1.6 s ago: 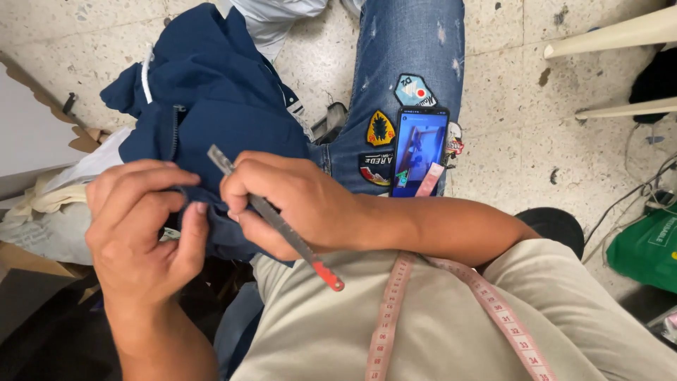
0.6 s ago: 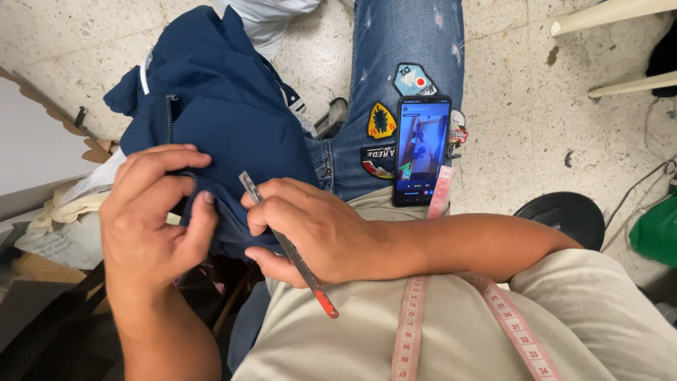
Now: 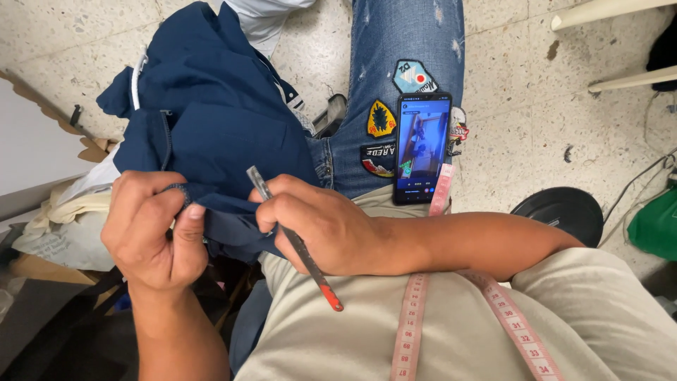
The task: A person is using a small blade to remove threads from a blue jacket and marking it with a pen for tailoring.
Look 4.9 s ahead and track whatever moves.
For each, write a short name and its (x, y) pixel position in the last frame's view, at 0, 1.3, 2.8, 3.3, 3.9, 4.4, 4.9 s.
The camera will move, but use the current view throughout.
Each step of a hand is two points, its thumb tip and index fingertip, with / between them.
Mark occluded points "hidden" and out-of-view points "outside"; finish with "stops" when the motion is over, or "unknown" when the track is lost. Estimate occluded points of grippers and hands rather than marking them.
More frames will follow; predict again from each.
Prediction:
navy blue jacket: (217, 127) (207, 130) (192, 123) (204, 114) (179, 111) (146, 147) (153, 150)
thin metal blade with red end: (294, 240) (274, 254) (265, 210) (250, 199) (290, 266) (365, 210) (375, 215)
left hand: (191, 204)/(187, 205) (207, 215)/(208, 218) (191, 208)/(184, 232) (181, 215)/(169, 210) (191, 195)/(197, 203) (260, 205)/(271, 219) (264, 222)/(274, 231)
right hand: (285, 220)/(266, 221) (243, 235)/(239, 240) (212, 209)/(230, 202) (212, 195)/(214, 188) (255, 280)/(200, 264) (334, 200)/(345, 194) (332, 205)/(354, 220)

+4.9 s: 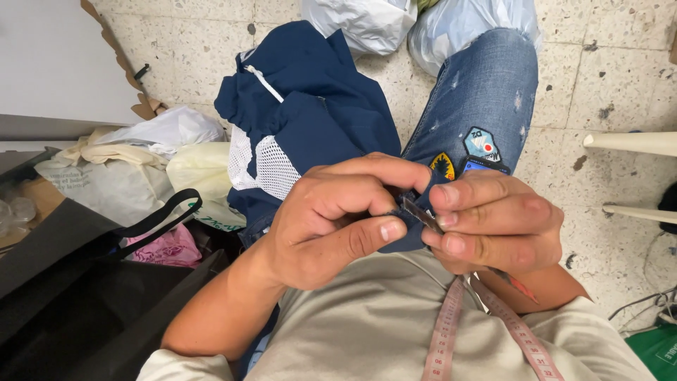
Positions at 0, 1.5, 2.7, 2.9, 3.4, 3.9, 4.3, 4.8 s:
navy blue jacket: (312, 135) (319, 138) (321, 143) (321, 140) (323, 141) (324, 140) (364, 143) (354, 152)
thin metal blade with red end: (471, 250) (514, 277) (486, 293) (496, 286) (485, 286) (538, 263) (512, 147) (483, 175)
left hand: (397, 223)/(388, 234) (363, 301)/(359, 287) (357, 315)/(372, 312) (353, 321)/(371, 320) (355, 319)/(363, 316) (376, 300)/(369, 289) (337, 183)/(309, 193) (371, 185)/(341, 188)
right hand: (428, 229)/(452, 248) (458, 274)/(485, 276) (433, 289)/(459, 292) (448, 280)/(469, 285) (436, 279)/(457, 284) (523, 263)/(519, 260) (423, 108)/(480, 120) (388, 156)/(434, 157)

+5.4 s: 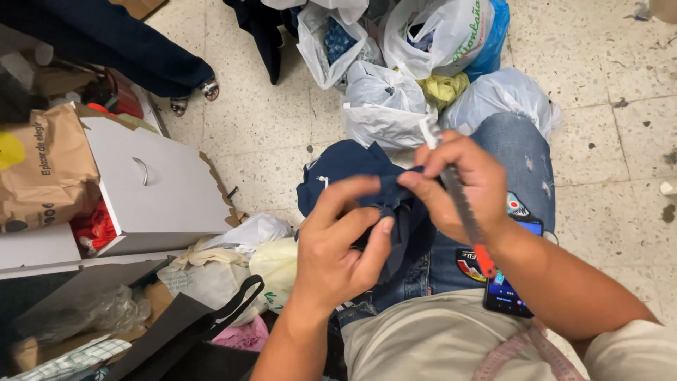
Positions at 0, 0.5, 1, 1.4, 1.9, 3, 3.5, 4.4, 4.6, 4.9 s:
navy blue jacket: (370, 206) (371, 203) (367, 201) (349, 195) (344, 195) (354, 202) (358, 201) (361, 204) stops
thin metal blade with red end: (457, 197) (450, 199) (447, 209) (417, 207) (468, 246) (504, 270) (501, 276) (518, 293) (506, 289) (523, 291)
left hand: (383, 215)/(380, 223) (367, 205)/(365, 221) (348, 192)/(354, 206) (387, 225)/(384, 236) (399, 232)/(397, 247) (407, 285)/(391, 279) (407, 296)/(392, 291) (407, 320)/(398, 316) (409, 319)/(403, 321) (403, 319)/(401, 320)
right hand: (404, 173)/(428, 176) (407, 163)/(425, 177) (398, 176)/(423, 192) (367, 202)/(378, 194) (450, 249)/(468, 243) (452, 263)/(479, 261) (461, 272)/(479, 273) (477, 293)/(491, 296) (466, 290)/(481, 286) (482, 286)/(498, 290)

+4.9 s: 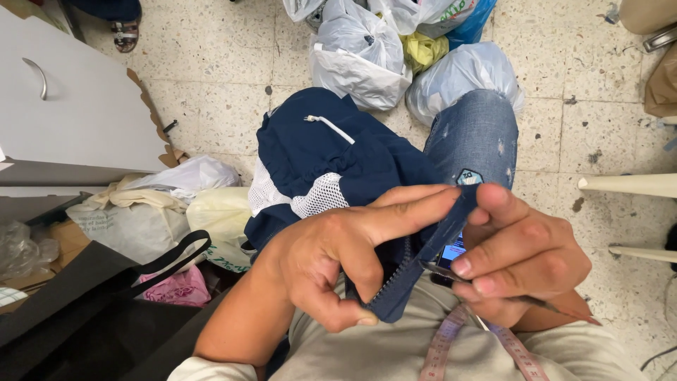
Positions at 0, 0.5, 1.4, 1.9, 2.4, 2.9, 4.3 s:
navy blue jacket: (341, 175) (340, 172) (327, 197) (332, 207) (318, 197) (291, 181) (312, 179)
thin metal blade with red end: (508, 293) (489, 289) (428, 227) (436, 223) (482, 186) (494, 264) (508, 281)
left hand: (374, 311)/(369, 309) (367, 313)/(367, 316) (365, 232)/(345, 208) (342, 200)/(328, 206) (355, 228)/(333, 243) (370, 213)/(377, 221) (387, 289)/(374, 282)
right hand: (464, 282)/(481, 289) (450, 271)/(454, 283) (362, 228)/(401, 235) (385, 214)/(412, 222) (410, 179)/(452, 185) (477, 256)/(441, 249) (472, 267)/(489, 273)

